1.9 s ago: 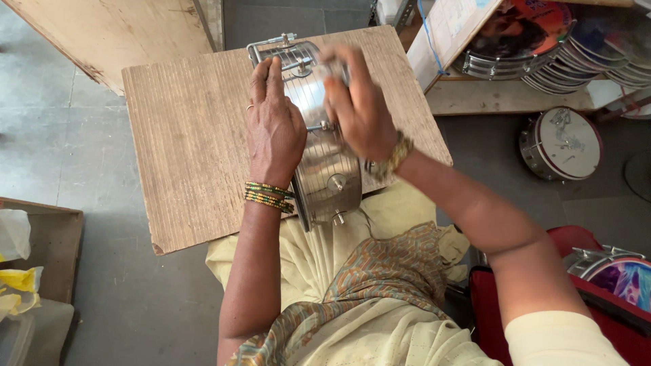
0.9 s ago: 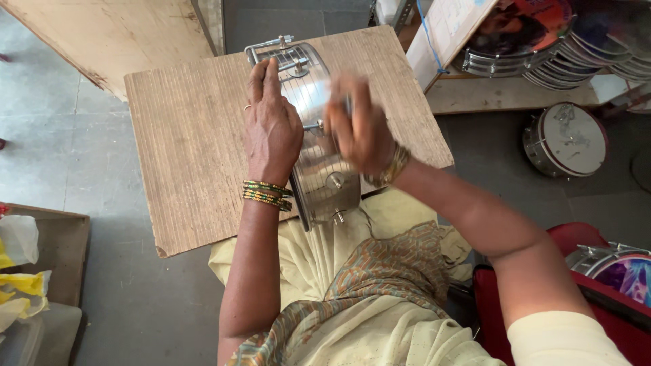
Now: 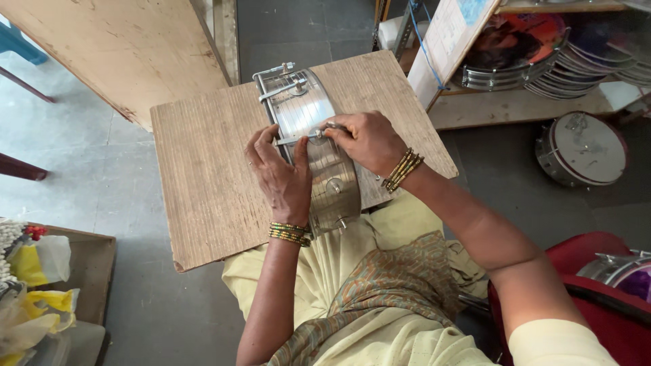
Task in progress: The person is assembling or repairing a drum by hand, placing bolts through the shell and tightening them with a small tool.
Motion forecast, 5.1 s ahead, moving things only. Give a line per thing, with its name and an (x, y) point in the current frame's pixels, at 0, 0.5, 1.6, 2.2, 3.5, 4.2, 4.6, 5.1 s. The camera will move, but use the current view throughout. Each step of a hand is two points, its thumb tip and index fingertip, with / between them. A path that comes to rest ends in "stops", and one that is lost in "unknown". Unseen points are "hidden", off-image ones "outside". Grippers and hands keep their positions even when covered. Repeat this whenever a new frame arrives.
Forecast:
small open-ended steel wrench: (336, 128) (328, 135) (327, 136) (330, 138) (333, 145) (338, 137) (336, 138) (333, 132)

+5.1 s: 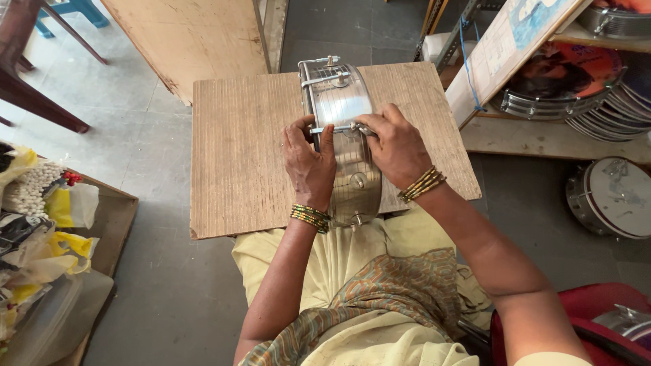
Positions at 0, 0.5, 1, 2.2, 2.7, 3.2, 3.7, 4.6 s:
small open-ended steel wrench: (366, 129) (367, 130) (368, 130) (362, 130) (373, 117) (354, 129) (310, 131) hidden
hooked steel tension bolt: (335, 128) (334, 130) (334, 129) (332, 130) (330, 129) (327, 128) (295, 128) (407, 160)
left hand: (331, 126)/(310, 120) (331, 127)/(311, 121) (331, 126)/(310, 121) (328, 127)/(303, 121) (316, 133)/(304, 129) (304, 129)/(301, 132) (285, 128)/(279, 131) (324, 81)/(313, 64)
right hand: (370, 138)/(358, 118) (370, 135)/(367, 119) (364, 136)/(362, 116) (365, 139)/(357, 120) (361, 125)/(370, 112) (345, 134)/(342, 120) (315, 129)/(306, 118) (408, 167)/(412, 168)

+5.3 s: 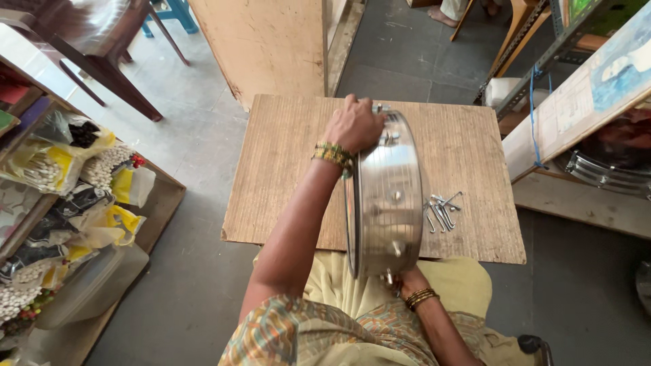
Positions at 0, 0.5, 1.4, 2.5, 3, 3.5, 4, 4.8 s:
steel drum shell: (384, 191) (386, 227) (381, 187) stops
small open-ended steel wrench: hidden hidden hidden (441, 207) (434, 152) (414, 145) (405, 146) (423, 150)
left hand: (382, 113)/(369, 116) (383, 183)/(373, 169) (383, 140)/(370, 122) (380, 135)/(371, 119) (379, 137)/(369, 120) (382, 139)/(372, 118) stops
right hand: (392, 257)/(389, 256) (408, 259)/(394, 260) (436, 233)/(433, 240) (441, 200)/(424, 187) (435, 135)/(433, 133) (415, 116)/(415, 129) (404, 115)/(404, 110) (430, 122)/(430, 125)

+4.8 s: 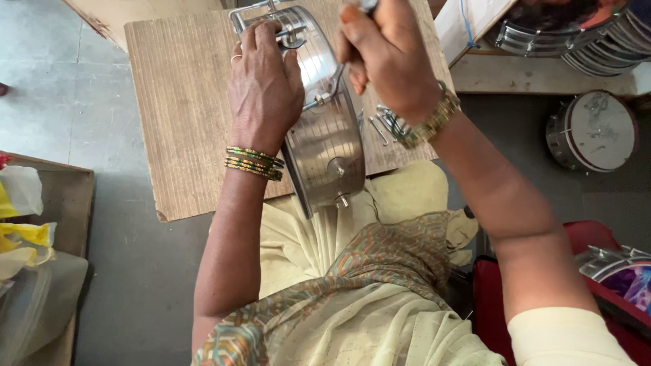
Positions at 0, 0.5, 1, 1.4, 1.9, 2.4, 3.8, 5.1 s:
steel drum shell: (313, 114) (308, 111) (310, 113) (307, 110) (307, 111) (308, 109) (305, 121) (303, 126)
small open-ended steel wrench: (346, 56) (351, 53) (357, 49) (331, 52) (334, 126) (326, 53) (331, 97) hidden
hooked steel tension bolt: (315, 103) (315, 103) (315, 103) (315, 103) (315, 103) (315, 103) (288, 109) (288, 107)
left hand: (290, 52)/(273, 24) (290, 47)/(274, 19) (290, 45)/(264, 20) (289, 45)/(271, 18) (282, 44)/(267, 17) (285, 46)/(269, 16) (285, 131)/(243, 100) (289, 136)/(254, 108)
right hand: (346, 13)/(346, 18) (324, 95)/(324, 87) (364, 13)/(357, 2) (322, 8)/(322, 26) (343, 154)/(335, 158) (311, 12)/(306, 16) (314, 100)/(311, 86) (334, 133)/(321, 82)

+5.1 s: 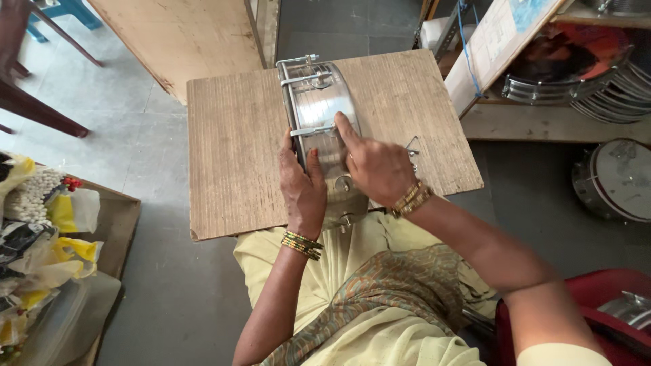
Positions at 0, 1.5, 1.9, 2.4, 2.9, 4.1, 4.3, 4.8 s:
steel drum shell: (323, 144) (326, 141) (332, 140) (336, 138) (327, 136) (325, 139) (327, 143) (336, 169)
small open-ended steel wrench: hidden (353, 122) (356, 121) (369, 124) (393, 95) hidden hidden (391, 106)
hooked steel tension bolt: (313, 130) (312, 126) (324, 126) (336, 124) (354, 104) (399, 144) hidden hidden
hooked steel tension bolt: (305, 77) (305, 77) (305, 77) (305, 77) (305, 77) (305, 77) (305, 77) (327, 139)
left hand: (312, 151)/(286, 128) (289, 136)/(289, 129) (303, 137)/(301, 125) (318, 141)/(308, 120) (302, 142)/(298, 123) (299, 83)/(299, 72) (298, 93)/(295, 85) (319, 149)/(318, 140)
right hand: (350, 153)/(340, 111) (341, 128)/(343, 112) (346, 125)/(344, 111) (360, 123)/(358, 106) (369, 96)/(363, 92) (401, 148)/(404, 143) (405, 134)/(415, 137) (402, 41)/(391, 56)

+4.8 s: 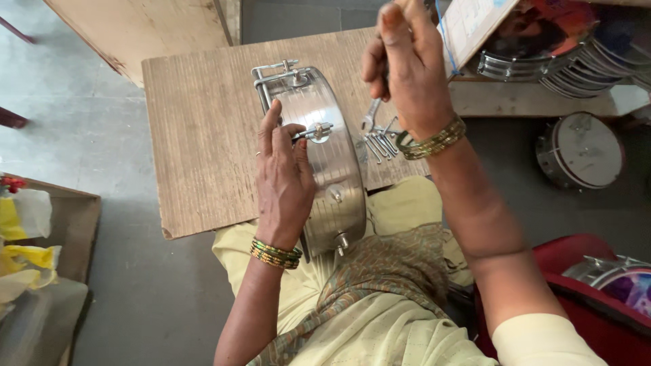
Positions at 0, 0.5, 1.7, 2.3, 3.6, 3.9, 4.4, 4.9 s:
small open-ended steel wrench: (378, 94) (330, 98) (340, 157) (336, 105) (340, 171) (357, 103) stops
hooked steel tension bolt: (310, 132) (307, 144) (308, 146) (306, 157) (307, 147) (312, 153) (312, 150) (317, 155)
left hand: (301, 141)/(299, 131) (305, 152)/(303, 140) (312, 148)/(300, 145) (313, 160)/(303, 155) (311, 150)/(300, 147) (314, 152)/(304, 149) (314, 153)/(305, 150) (317, 158)/(309, 152)
right hand: (391, 21)/(377, 37) (314, 28)/(319, 52) (337, 197)/(345, 195) (321, 82)/(317, 80) (339, 208)/(336, 209) (361, 73)/(354, 64) (343, 169)/(335, 168) (355, 75)/(349, 66)

